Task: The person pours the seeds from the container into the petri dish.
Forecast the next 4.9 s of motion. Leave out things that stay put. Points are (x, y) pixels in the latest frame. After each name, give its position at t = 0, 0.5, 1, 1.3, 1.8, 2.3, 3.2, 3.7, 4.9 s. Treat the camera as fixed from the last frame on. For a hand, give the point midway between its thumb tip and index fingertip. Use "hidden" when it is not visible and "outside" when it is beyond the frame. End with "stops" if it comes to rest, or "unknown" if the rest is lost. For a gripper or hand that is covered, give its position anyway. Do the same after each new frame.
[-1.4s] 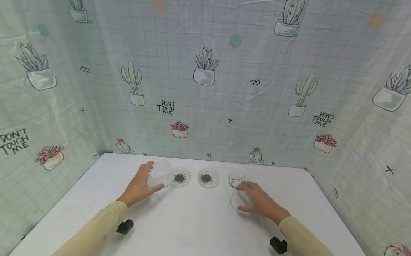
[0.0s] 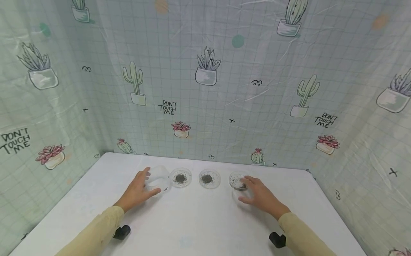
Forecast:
clear petri dish lid: (241, 191) (242, 188) (241, 186) (241, 184) (240, 183) (240, 182) stops
right hand: (238, 190) (239, 188) (239, 186) (238, 185) (238, 184) (237, 184) (236, 183) stops

